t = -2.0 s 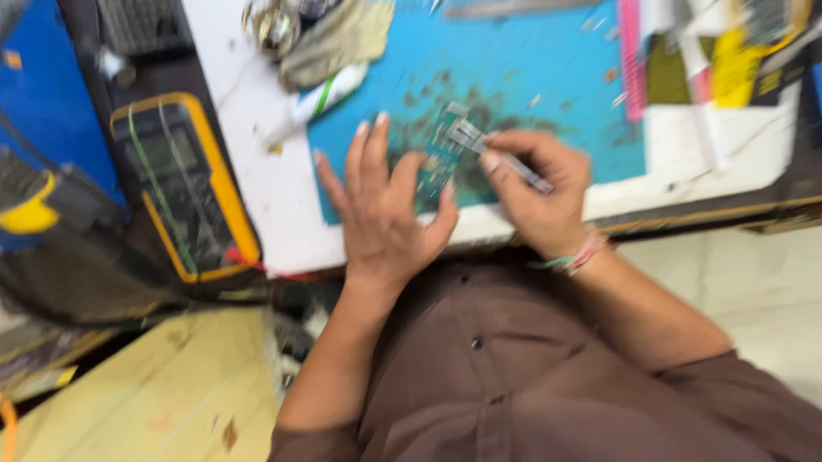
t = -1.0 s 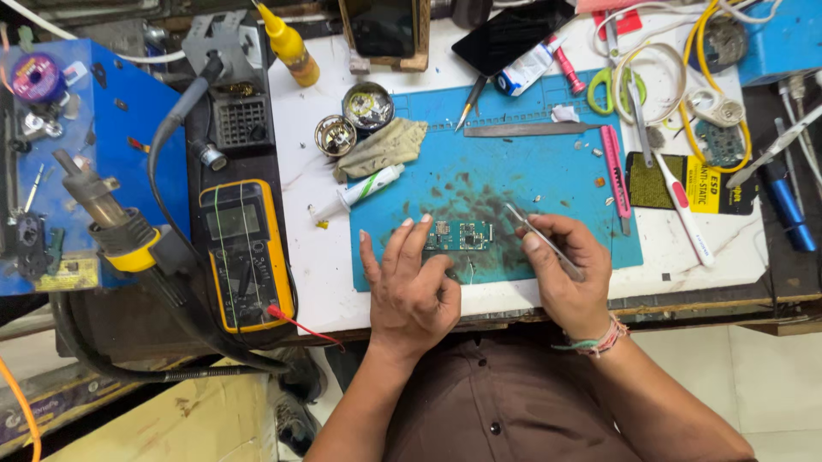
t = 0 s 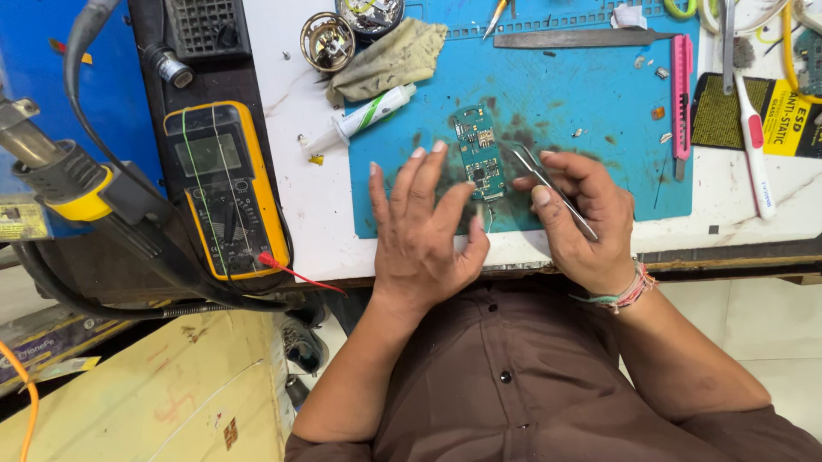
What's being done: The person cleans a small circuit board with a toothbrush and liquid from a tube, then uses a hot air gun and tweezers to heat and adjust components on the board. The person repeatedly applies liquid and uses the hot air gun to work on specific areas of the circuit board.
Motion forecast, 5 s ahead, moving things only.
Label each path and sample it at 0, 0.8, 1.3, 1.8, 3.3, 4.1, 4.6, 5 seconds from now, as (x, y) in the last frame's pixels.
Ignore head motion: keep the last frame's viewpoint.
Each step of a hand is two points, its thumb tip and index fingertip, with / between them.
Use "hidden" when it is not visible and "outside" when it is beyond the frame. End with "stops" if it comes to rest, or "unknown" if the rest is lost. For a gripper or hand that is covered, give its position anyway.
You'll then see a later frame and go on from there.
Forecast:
small green circuit board: (479, 155) (477, 150) (479, 150) (477, 145) (471, 149) (501, 132) (467, 179) (467, 179)
metal tweezers: (556, 193) (552, 196) (607, 167) (608, 87) stops
white and pink toothbrush: (754, 132) (754, 132) (754, 132) hidden (573, 174) (539, 199) (593, 199) (576, 207)
left hand: (475, 220)/(466, 187) (496, 212)/(472, 178) (494, 211)/(471, 181) (491, 195)/(461, 141) (500, 192)/(475, 121) unknown
right hand: (536, 184)/(542, 152) (531, 186)/(535, 176) (575, 162)/(591, 130) (755, 150)/(766, 128) (547, 170)/(548, 163) (533, 202)/(518, 165) (572, 193)/(567, 173) (555, 197)/(551, 178)

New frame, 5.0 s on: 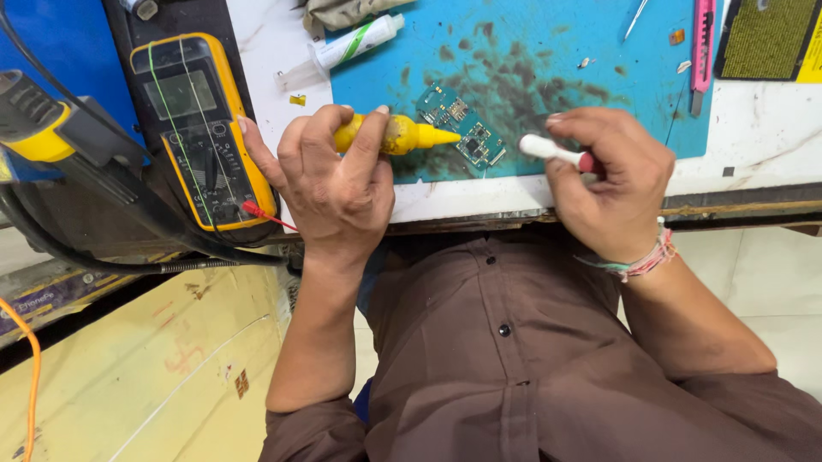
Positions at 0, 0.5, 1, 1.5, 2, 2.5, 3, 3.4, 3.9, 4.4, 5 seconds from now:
white and pink toothbrush: (586, 162) (588, 149) (584, 149) (604, 129) (563, 141) (535, 146) (549, 156) (521, 141) (595, 141) (559, 145) (548, 149)
yellow squeeze bottle: (392, 135) (390, 133) (394, 134) (424, 92) (464, 18) (464, 18) (464, 18) (464, 18) hidden hidden hidden
left hand: (366, 152)/(382, 111) (365, 151)/(384, 114) (371, 151)/(389, 115) (400, 119)/(391, 65) (477, 32)/outside (449, 150)/(448, 116) (449, 148)/(449, 117) (450, 146)/(449, 112) (464, 168)/(454, 108) (474, 166)/(456, 110) (476, 168)/(456, 115)
right hand: (563, 151)/(559, 128) (565, 136)/(568, 121) (561, 135)/(566, 122) (596, 128)/(593, 97) (563, 147)/(559, 132) (538, 166)/(516, 146) (545, 172)/(524, 154) (523, 162)/(502, 144) (586, 146)/(582, 123) (559, 159)/(549, 140) (547, 170)/(524, 148)

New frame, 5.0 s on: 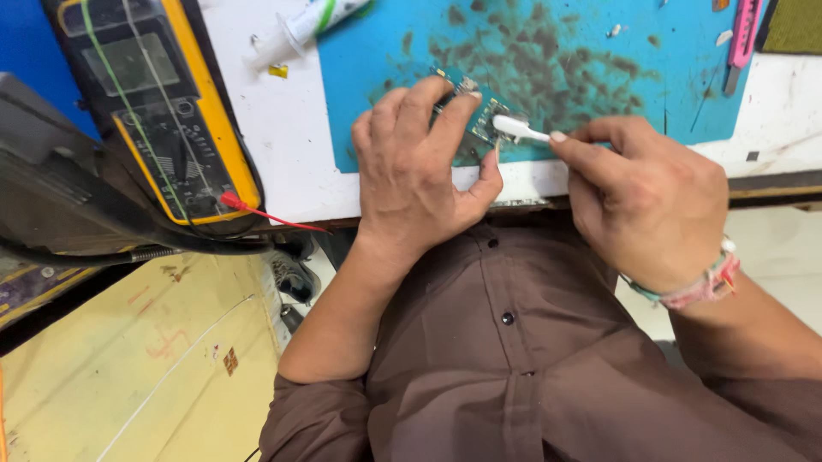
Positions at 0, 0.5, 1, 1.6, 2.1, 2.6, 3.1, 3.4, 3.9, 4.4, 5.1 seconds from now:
small green circuit board: (482, 113) (479, 109) (482, 113) (515, 101) (520, 99) (519, 102) (516, 103) (518, 98) stops
white and pink toothbrush: (584, 149) (575, 142) (560, 127) (653, 112) (639, 105) (602, 113) (626, 111) (589, 107) (587, 75) (649, 72) (660, 56)
left hand: (491, 158)/(472, 99) (491, 156)/(473, 97) (488, 153)/(467, 92) (510, 138)/(482, 71) (512, 135)/(490, 85) (513, 134)/(492, 88) stops
right hand: (573, 165)/(550, 140) (574, 163)/(551, 139) (561, 152)/(537, 117) (645, 115)/(650, 100) (630, 107)/(625, 91) (588, 133)/(576, 104) (614, 115)/(603, 100) (577, 109)/(566, 90) (580, 81)/(570, 70) (634, 106)/(598, 98) (624, 91)/(585, 88)

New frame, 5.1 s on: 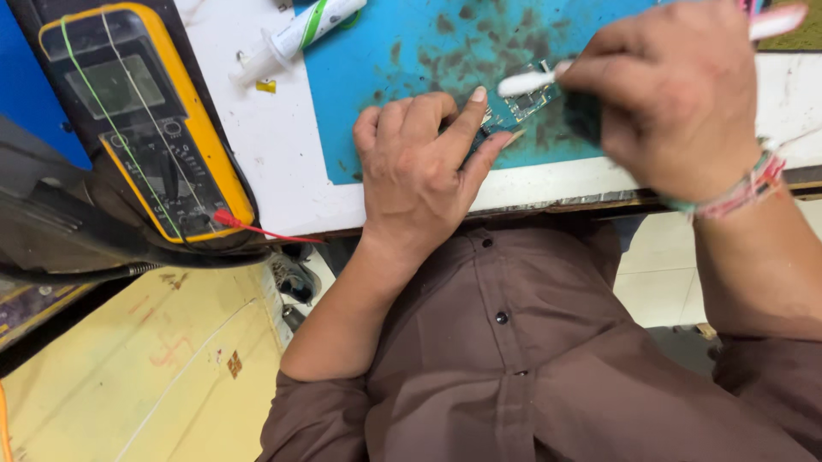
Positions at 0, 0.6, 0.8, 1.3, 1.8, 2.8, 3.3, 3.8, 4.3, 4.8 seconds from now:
white and pink toothbrush: (649, 54) (565, 105) (609, 70) (657, 78) (648, 72) (627, 103) (607, 112) (595, 109) (614, 106) (631, 87)
left hand: (505, 141)/(480, 96) (520, 165)/(499, 112) (518, 159)/(493, 143) (517, 152)/(487, 136) (517, 150)/(489, 128) (516, 152)/(491, 115) stops
right hand: (613, 90)/(573, 89) (555, 107)/(548, 77) (594, 69)/(585, 42) (644, 85)/(636, 53) (628, 91)/(626, 56) (586, 93)/(592, 75) (526, 98)/(516, 92) (532, 92)/(523, 78) (529, 98)/(511, 88) (543, 86)/(526, 76)

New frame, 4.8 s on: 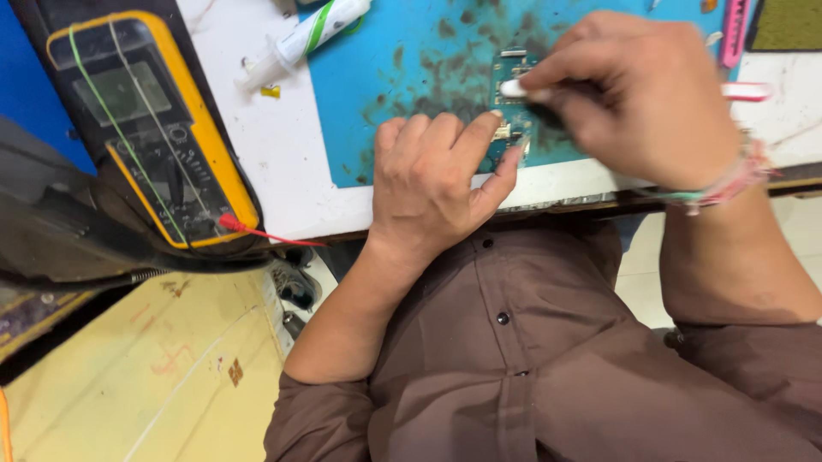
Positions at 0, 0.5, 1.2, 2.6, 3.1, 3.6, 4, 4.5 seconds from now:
metal tweezers: outside outside outside hidden (754, 62) (580, 212) (635, 164) (621, 155)
white and pink toothbrush: (635, 91) (646, 87) (618, 77) hidden hidden (817, 32) stops
black and yellow hot air gun: (23, 195) (23, 195) (23, 195) (23, 195) (23, 195) (23, 195) (23, 195) outside
left hand: (515, 150)/(495, 118) (511, 145)/(493, 113) (509, 143)/(496, 104) (509, 146)/(496, 106) (503, 148)/(488, 111) (507, 173)/(505, 150) (457, 187)/(444, 167) (84, 210)/(72, 198)
right hand: (546, 89)/(529, 79) (602, 65)/(600, 51) (531, 71)/(525, 62) (763, 25)/(753, 26) (722, 59)/(726, 35) (547, 205)/(548, 189) (607, 155)/(609, 132) (598, 155)/(593, 131)

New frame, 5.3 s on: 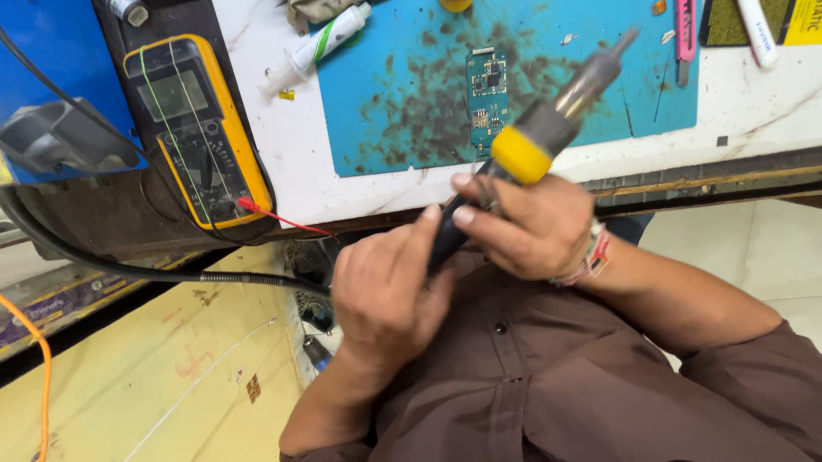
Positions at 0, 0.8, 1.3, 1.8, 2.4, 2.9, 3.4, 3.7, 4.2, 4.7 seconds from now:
metal tweezers: (488, 193) (580, 168) (534, 99) (571, 94) (548, 103) stops
black and yellow hot air gun: (521, 154) (395, 103) (391, 46) (389, 27) (389, 23) (395, 19) (400, 21) (402, 25) (393, 25) (404, 25)
left hand: (454, 261)/(435, 217) (314, 218)/(303, 178) outside outside outside outside outside outside outside outside
right hand: (480, 214)/(464, 208) (555, 158)/(542, 140) (510, 129)/(512, 89) (553, 93)/(560, 52) (531, 104)/(540, 78) (527, 99)/(537, 86) (525, 101)/(534, 89) stops

